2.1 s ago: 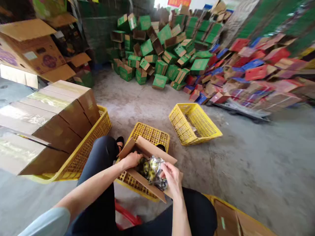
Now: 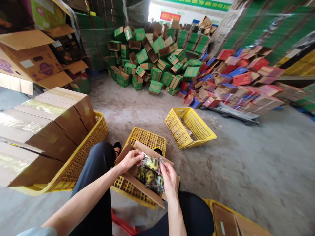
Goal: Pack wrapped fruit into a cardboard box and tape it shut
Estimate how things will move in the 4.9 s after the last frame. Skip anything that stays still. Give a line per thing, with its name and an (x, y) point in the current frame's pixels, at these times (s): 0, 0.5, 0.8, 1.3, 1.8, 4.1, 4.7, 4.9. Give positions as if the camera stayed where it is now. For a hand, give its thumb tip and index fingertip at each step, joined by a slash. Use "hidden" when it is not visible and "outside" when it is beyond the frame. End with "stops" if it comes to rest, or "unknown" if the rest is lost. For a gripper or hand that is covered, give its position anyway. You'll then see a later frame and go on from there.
left hand: (145, 155)/(142, 158) (145, 153)/(144, 155) (147, 161)/(147, 148) (145, 158)/(148, 150) (148, 163)/(151, 155) (133, 170)/(133, 168) (138, 149)/(140, 148) (142, 152)/(142, 151)
right hand: (161, 163)/(159, 164) (163, 162)/(161, 164) (163, 163)/(162, 165) (164, 163)/(163, 165) (162, 163)/(158, 165) (160, 166)/(158, 163) (151, 168)/(150, 165) (153, 164)/(149, 162)

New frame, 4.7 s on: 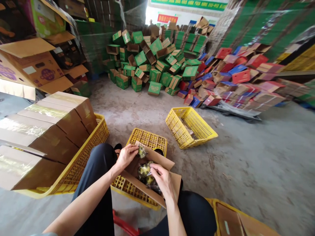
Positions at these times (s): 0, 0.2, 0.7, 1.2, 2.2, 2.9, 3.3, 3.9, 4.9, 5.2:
plastic-wrapped green fruit: (141, 151) (146, 155) (149, 161) (148, 160) (150, 163) stops
left hand: (138, 150)/(140, 149) (142, 152)/(142, 152) (147, 160)/(147, 150) (138, 146)/(144, 154) (145, 157)/(145, 157) (147, 159)/(149, 155) (147, 163)/(148, 158) (148, 166)/(149, 159) (148, 167)/(150, 158) (148, 166)/(150, 155)
right hand: (151, 168)/(150, 165) (153, 163)/(149, 163) (152, 166)/(152, 166) (157, 168)/(155, 167) (160, 164)/(157, 163) (162, 163)/(159, 163) (160, 163)/(158, 161) (159, 165)/(157, 162) (156, 165)/(156, 165) (160, 164)/(159, 163)

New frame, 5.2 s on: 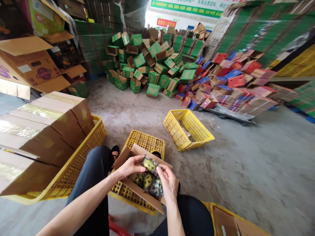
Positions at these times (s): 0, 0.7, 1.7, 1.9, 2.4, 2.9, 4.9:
left hand: (146, 169)/(148, 158) (139, 151)/(142, 154) (146, 171)/(149, 160) (146, 171)/(148, 161) (145, 175)/(150, 166) (145, 164)/(146, 164) unknown
right hand: (157, 167)/(157, 166) (155, 174)/(153, 174) (157, 168)/(155, 165) (157, 168)/(155, 164) (156, 169)/(154, 161) (154, 170)/(159, 157) (164, 166)/(163, 164)

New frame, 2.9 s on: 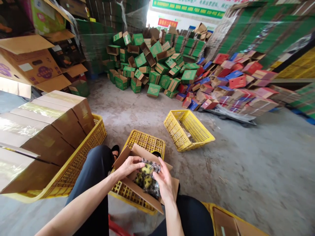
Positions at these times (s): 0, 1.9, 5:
plastic-wrapped green fruit: (148, 169) (155, 165) hidden
right hand: (154, 171)/(159, 157) (164, 167)/(163, 164) unknown

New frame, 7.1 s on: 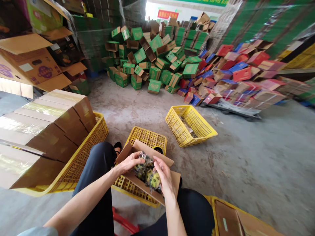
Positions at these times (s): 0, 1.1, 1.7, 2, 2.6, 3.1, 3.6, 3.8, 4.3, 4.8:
plastic-wrapped green fruit: (156, 180) (153, 179) (152, 178) (158, 173) (157, 169) (153, 167) (140, 165) hidden hidden hidden
left hand: (145, 161)/(146, 159) (148, 166)/(148, 164) (143, 164)/(142, 159) (135, 158)/(137, 155) (130, 168)/(130, 163) (131, 163)/(129, 163) (131, 164)/(130, 166) (131, 165)/(131, 165) (133, 163)/(133, 163) (133, 167)/(133, 168)
right hand: (155, 162)/(153, 157) (153, 164)/(152, 166) (154, 162)/(155, 159) (162, 158)/(159, 158) (165, 167)/(163, 159) (160, 164)/(161, 155) (143, 163)/(139, 157) (139, 166)/(136, 160) (130, 167)/(127, 165) (146, 173)/(147, 167)

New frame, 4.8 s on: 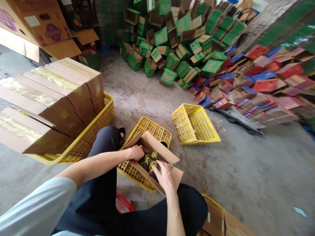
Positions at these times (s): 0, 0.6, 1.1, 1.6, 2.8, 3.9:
left hand: (139, 157)/(139, 158) (149, 168)/(152, 160) (144, 160)/(146, 159) (141, 152)/(148, 146) (137, 152)/(146, 151) (152, 149)/(150, 151)
right hand: (153, 166)/(155, 160) (164, 166)/(161, 160) (156, 160)/(155, 159) (163, 159)/(160, 160) (163, 160)/(160, 162) (166, 160)/(160, 162)

